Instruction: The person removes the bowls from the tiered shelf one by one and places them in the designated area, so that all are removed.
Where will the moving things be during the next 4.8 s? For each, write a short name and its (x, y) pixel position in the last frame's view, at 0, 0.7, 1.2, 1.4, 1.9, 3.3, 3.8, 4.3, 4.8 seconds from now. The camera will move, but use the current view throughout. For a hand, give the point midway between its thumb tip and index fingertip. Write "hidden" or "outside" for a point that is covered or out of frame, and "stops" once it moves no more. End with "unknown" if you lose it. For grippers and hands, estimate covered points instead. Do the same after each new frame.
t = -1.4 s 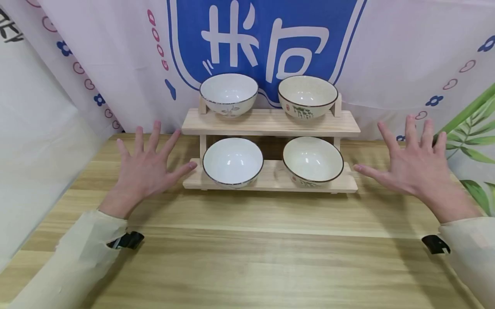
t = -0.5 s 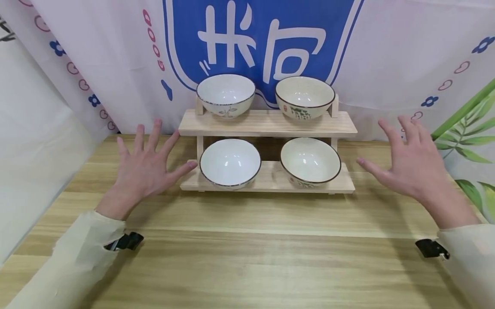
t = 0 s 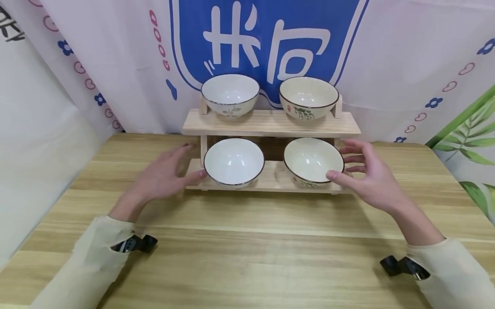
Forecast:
cream bowl with brown rim: (314, 162) (313, 162) (313, 161) (313, 162) (313, 161) (308, 170) (302, 179) (292, 193) (279, 205)
left hand: (194, 156) (199, 167) stops
right hand: (329, 156) (312, 159) (311, 160) (310, 160) (310, 160) (305, 168) (300, 177) (290, 192) (276, 204)

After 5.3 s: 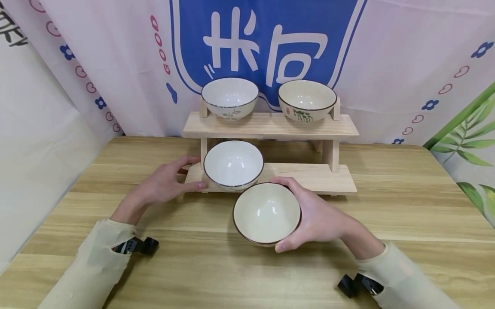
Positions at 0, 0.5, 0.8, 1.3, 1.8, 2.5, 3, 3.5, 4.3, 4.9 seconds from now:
cream bowl with brown rim: (267, 214) (252, 221) (247, 223) (243, 225) (185, 278) (185, 278) (185, 278) (185, 278) (189, 274) (198, 243)
right hand: (265, 212) (252, 218) (248, 220) (245, 221) (240, 222) (214, 261) (211, 256) (197, 248) (198, 249) (210, 222)

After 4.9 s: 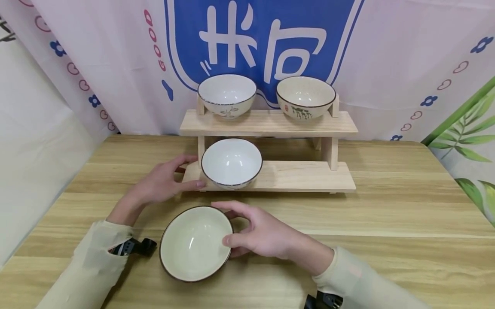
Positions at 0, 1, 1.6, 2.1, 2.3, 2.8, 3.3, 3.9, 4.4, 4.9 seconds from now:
white bowl with dark rim: (231, 163) (231, 163) (231, 163) (231, 163) (231, 163) (232, 163) (231, 163) (235, 165) (246, 172) (264, 192)
right hand: (208, 222) (228, 203) (247, 172) (244, 165) (240, 164) (233, 162) (230, 162) (233, 163) (245, 170) (263, 190)

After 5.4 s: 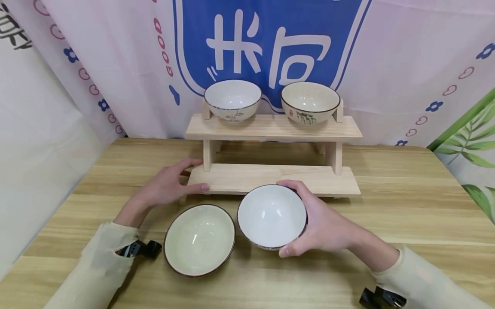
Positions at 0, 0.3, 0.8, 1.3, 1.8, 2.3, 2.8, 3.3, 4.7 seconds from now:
white bowl with dark rim: (272, 217) (272, 224) (271, 228) stops
right hand: (271, 215) (271, 221) (270, 227) (270, 229) (275, 216) (306, 154) (329, 109) (323, 101) (307, 97)

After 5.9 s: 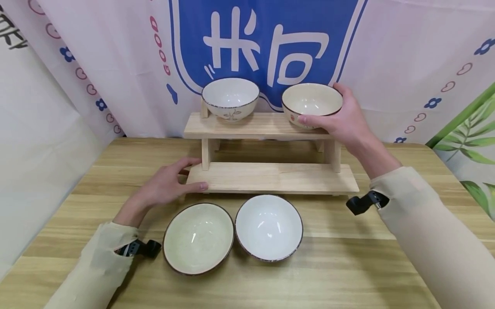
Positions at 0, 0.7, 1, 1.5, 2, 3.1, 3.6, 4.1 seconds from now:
cream bowl with green and red pattern: (312, 106) (326, 120) (333, 133) (346, 159) (351, 185) (339, 220) (340, 223) (336, 225)
right hand: (310, 99) (323, 115) (331, 129) (345, 158) (352, 186) (340, 217) (340, 219) (336, 224)

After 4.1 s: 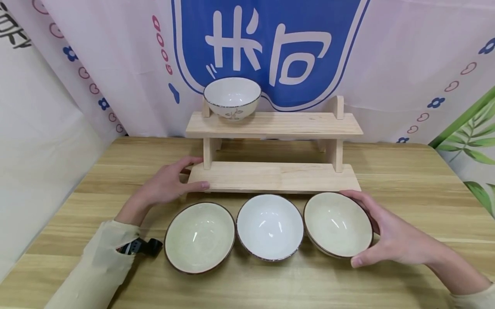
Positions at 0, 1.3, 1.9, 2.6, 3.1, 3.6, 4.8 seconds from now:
right hand: (337, 224) (314, 148) (285, 121) (260, 105) (246, 100) (240, 95) (231, 93)

